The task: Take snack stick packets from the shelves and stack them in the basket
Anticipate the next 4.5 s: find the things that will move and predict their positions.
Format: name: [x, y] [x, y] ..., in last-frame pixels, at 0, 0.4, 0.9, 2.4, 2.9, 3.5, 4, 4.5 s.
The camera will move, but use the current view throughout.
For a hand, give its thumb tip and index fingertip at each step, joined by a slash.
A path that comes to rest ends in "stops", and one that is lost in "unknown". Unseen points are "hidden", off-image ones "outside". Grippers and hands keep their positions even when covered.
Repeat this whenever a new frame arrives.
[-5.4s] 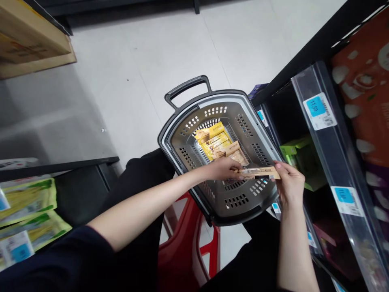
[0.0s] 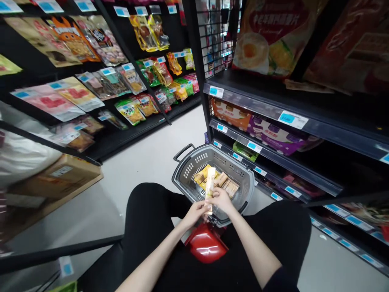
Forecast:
beige snack stick packet: [210, 189] [217, 196] [217, 202] hidden hidden [191, 144] [197, 152] [207, 189]
beige snack stick packet: hidden hidden hidden [311, 67] [291, 90] [245, 74] [203, 129] [197, 174]
right hand: [204, 201]/[209, 196] [221, 181]/[223, 181] [226, 177]/[224, 178] [284, 98]/[277, 103] [283, 92]/[282, 93] [279, 55]/[261, 71] [205, 159]/[213, 152] [272, 111]/[262, 132]

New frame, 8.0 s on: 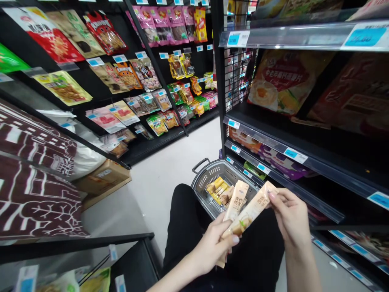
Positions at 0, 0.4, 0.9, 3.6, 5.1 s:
beige snack stick packet: hidden [240, 222] [222, 201] [199, 199] [216, 219]
beige snack stick packet: [250, 211] [261, 220] [253, 208] [208, 194] [222, 221]
beige snack stick packet: hidden hidden hidden [284, 170] [223, 218]
right hand: [269, 194]/[269, 192] [283, 194]/[275, 190] [246, 210]/[248, 204] [280, 178]/[282, 170] [242, 196]/[242, 198]

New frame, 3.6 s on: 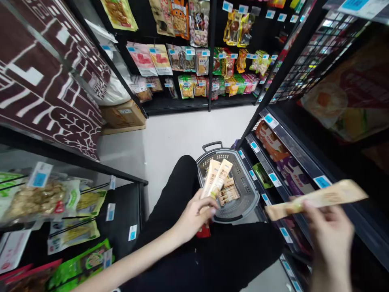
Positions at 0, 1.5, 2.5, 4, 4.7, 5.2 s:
beige snack stick packet: [209, 181] [218, 209] [211, 201] [219, 201] [213, 156] [222, 150]
beige snack stick packet: [219, 181] [224, 215] [220, 203] [225, 208] [216, 155] [225, 151]
beige snack stick packet: [316, 200] [227, 214] [237, 211] [228, 222] [227, 196] [229, 187]
left hand: [217, 209]/[219, 211] [205, 214]/[213, 236] [209, 214]/[213, 231] [222, 236]/[220, 236] [215, 158]/[215, 154] [224, 153]/[224, 154]
right hand: [308, 206]/[311, 197] [258, 203]/[255, 204] [264, 204]/[262, 204] [222, 225]/[223, 217] [225, 194]/[227, 196] unknown

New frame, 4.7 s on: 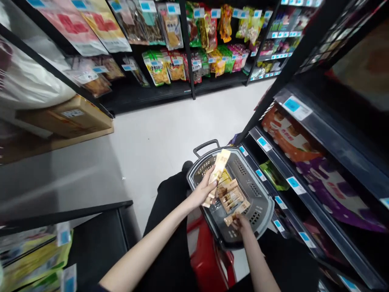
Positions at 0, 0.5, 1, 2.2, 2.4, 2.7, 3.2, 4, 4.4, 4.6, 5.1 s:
beige snack stick packet: [214, 175] [222, 154] [228, 158] hidden hidden [231, 172] [233, 168] hidden hidden hidden hidden
beige snack stick packet: [218, 172] [226, 155] [232, 160] [230, 164] [229, 164] [233, 170] [236, 171] [229, 164] [230, 165] [230, 166] [236, 170]
beige snack stick packet: [237, 213] [236, 198] [235, 187] hidden hidden hidden [238, 188] [252, 185] [239, 191] [235, 193] [235, 187]
left hand: [219, 182]/[215, 168] [226, 159]/[224, 158] [230, 169]/[230, 164] [230, 170]/[231, 161] [229, 171]/[229, 162] [232, 176]/[231, 172] [233, 179]/[232, 175] [229, 170]/[227, 173] [229, 171]/[228, 174] [229, 173]/[229, 173] [231, 174]/[234, 172]

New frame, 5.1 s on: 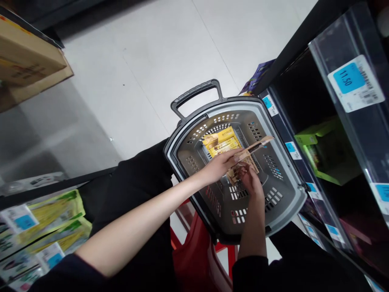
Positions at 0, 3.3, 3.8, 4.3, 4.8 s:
bunch of beige snack stick packets: [241, 165] [230, 150] [225, 149] stops
left hand: [239, 158]/[245, 153] [219, 140]/[220, 135] [224, 140]/[219, 132] [149, 211]/[138, 178] [129, 225]/[118, 194]
right hand: [249, 164]/[242, 165] [223, 167]/[223, 168] [235, 171]/[232, 175] [315, 222]/[313, 220] outside/[291, 275]

